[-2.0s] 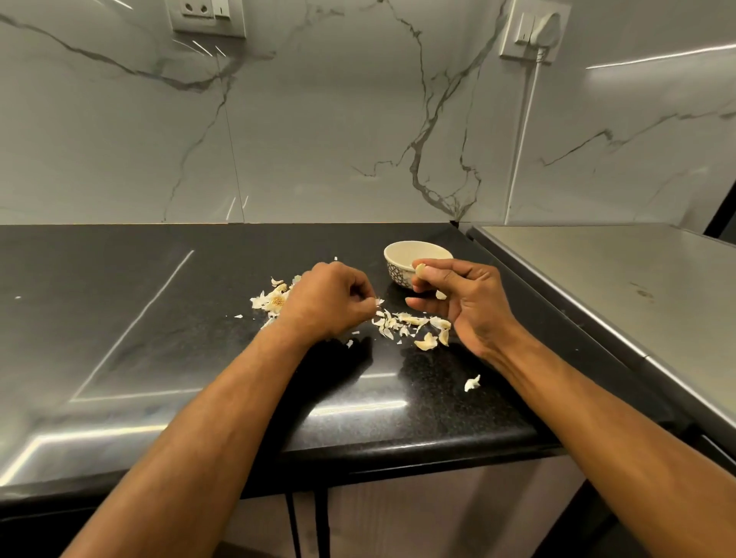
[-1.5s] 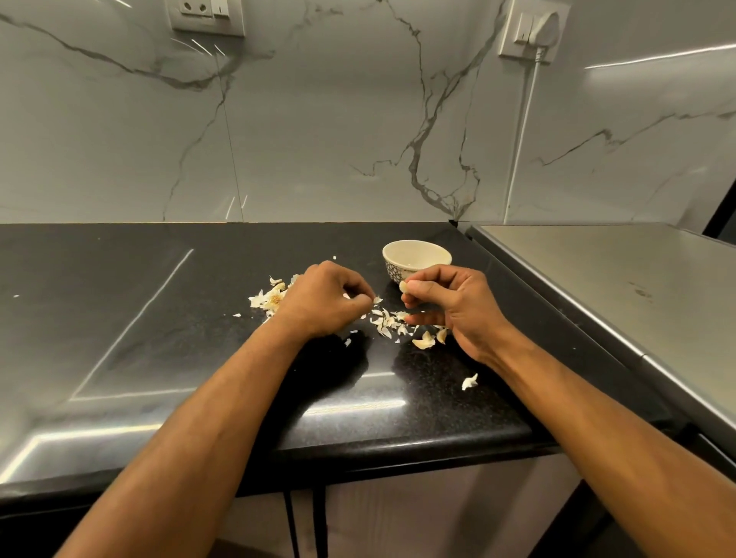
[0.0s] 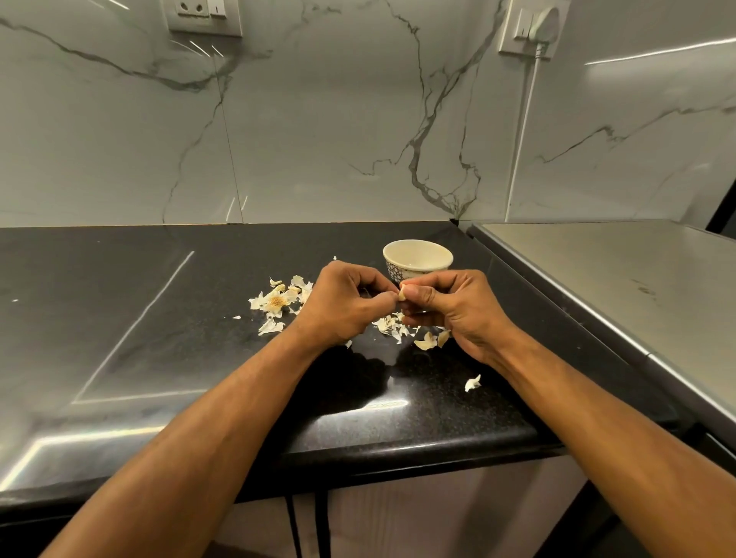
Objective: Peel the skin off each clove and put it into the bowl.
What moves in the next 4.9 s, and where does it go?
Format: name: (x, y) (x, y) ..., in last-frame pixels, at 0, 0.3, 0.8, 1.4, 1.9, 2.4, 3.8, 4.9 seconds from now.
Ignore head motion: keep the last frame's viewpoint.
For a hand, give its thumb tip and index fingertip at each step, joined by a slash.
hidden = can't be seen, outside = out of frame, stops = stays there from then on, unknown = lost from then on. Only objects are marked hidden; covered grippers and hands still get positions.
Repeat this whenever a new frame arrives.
left hand: (393, 295)/(397, 301) (388, 284)/(389, 291) (402, 295)/(403, 295) (402, 282)/(393, 289) (374, 280)/(373, 286) (381, 312)/(377, 313) (374, 283)/(374, 287) (400, 298)/(400, 299)

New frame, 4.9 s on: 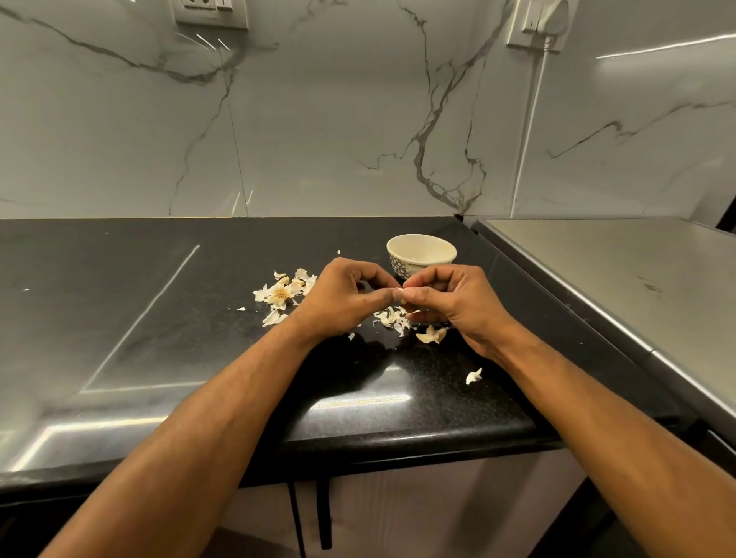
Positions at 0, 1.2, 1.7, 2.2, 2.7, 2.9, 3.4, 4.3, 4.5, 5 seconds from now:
left hand: (403, 291)/(402, 292) (371, 289)/(376, 295) (390, 299)/(376, 302) (400, 289)/(399, 293) (394, 287)/(391, 293) (388, 281)/(388, 289) (363, 299)/(366, 300) (399, 286)/(399, 285) stops
right hand: (403, 295)/(404, 290) (413, 283)/(404, 278) (411, 284)/(406, 276) (407, 290)/(403, 282) (410, 291)/(403, 283) (412, 290)/(404, 281) (412, 290)/(407, 283) (404, 293)/(403, 283) stops

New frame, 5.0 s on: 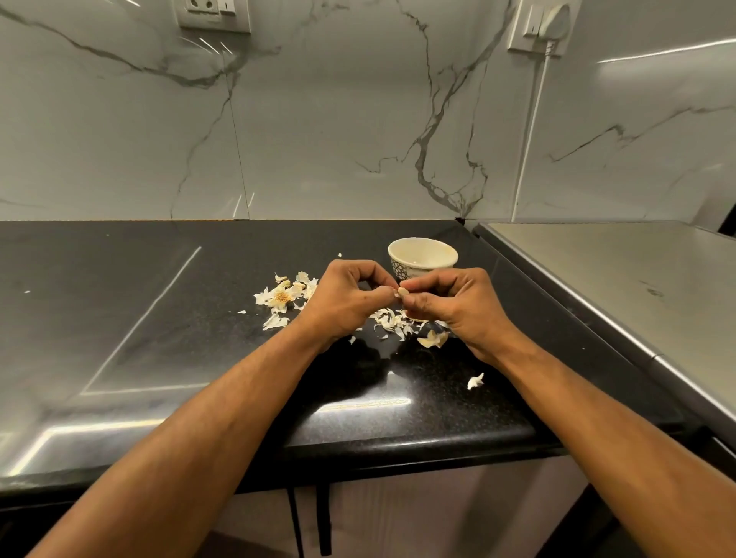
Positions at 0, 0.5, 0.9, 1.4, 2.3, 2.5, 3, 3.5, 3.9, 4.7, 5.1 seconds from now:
left hand: (399, 291)/(398, 293) (398, 288)/(400, 291) (406, 293)/(405, 292) (403, 283)/(396, 288) (395, 284)/(404, 280) (404, 289)/(405, 284) (401, 289)/(399, 287) (388, 281)/(385, 289) (393, 290)/(393, 288) (400, 289)/(401, 293) (395, 294)/(397, 301)
right hand: (407, 299)/(401, 287) (412, 292)/(404, 283) (409, 293)/(409, 287) (410, 291)/(408, 283) (416, 289)/(413, 281) (415, 289)/(410, 283) (409, 295)/(405, 284) (419, 282)/(407, 280) (414, 290)/(404, 284) (405, 299)/(403, 285) (401, 305)/(397, 287)

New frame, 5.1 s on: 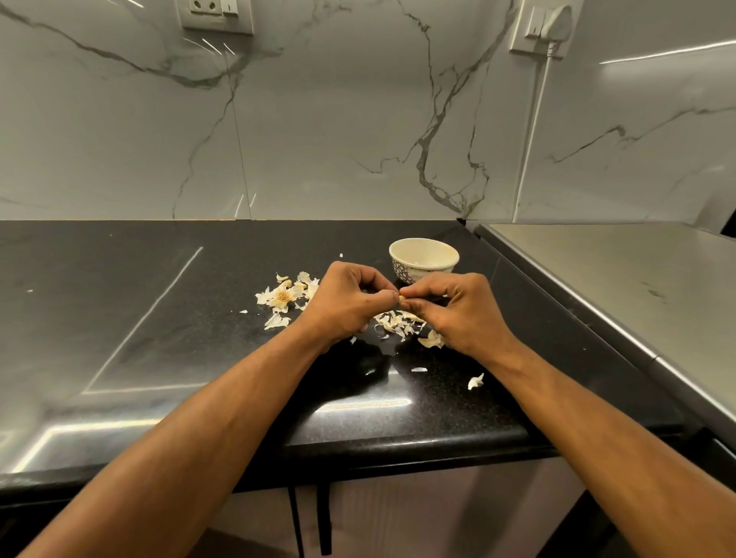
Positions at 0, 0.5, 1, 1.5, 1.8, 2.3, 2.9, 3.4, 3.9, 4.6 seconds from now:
small garlic clove: (401, 299) (407, 283) (416, 279) (408, 287) (403, 291) (406, 289) stops
left hand: (396, 294)/(398, 301) (392, 285)/(395, 291) (380, 295)/(384, 299) (399, 285)/(400, 289) (399, 288)/(398, 295) (396, 286)/(397, 292) (399, 289)/(402, 294) (392, 288)/(395, 293) (403, 284)/(406, 283) (399, 285)/(405, 281)
right hand: (402, 305)/(398, 287) (411, 287)/(406, 279) (421, 280)/(411, 276) (412, 288)/(405, 282) (408, 296)/(403, 289) (413, 289)/(404, 285) (411, 292)/(407, 286) (416, 284)/(408, 281) (416, 285)/(405, 275) (413, 289)/(406, 272)

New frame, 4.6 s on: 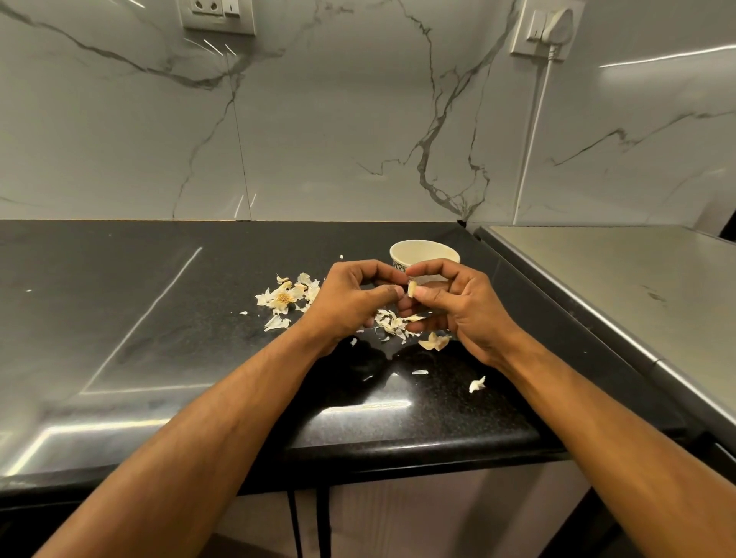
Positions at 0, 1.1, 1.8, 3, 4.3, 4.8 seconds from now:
left hand: (400, 288)/(406, 283) (407, 288)/(404, 292) (399, 287)/(405, 293) (389, 269)/(394, 279) (398, 290)/(399, 297) (390, 285)/(394, 292)
right hand: (414, 291)/(407, 274) (413, 294)/(398, 276) (408, 299)/(403, 276) (418, 283)/(417, 278) (408, 303)/(408, 290) (421, 284)/(417, 281)

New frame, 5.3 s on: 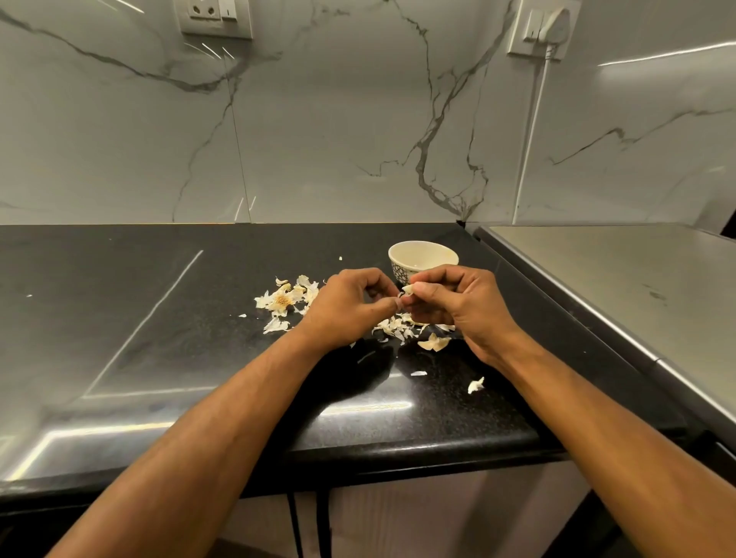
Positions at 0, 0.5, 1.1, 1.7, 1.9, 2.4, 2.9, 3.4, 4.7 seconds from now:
left hand: (405, 299)/(398, 299) (405, 297)/(400, 297) (390, 297)/(395, 301) (403, 289)/(403, 297) (401, 290)/(404, 296) (402, 289)/(403, 288) (403, 292)/(403, 294) (399, 283)/(402, 288) (407, 288)/(404, 290)

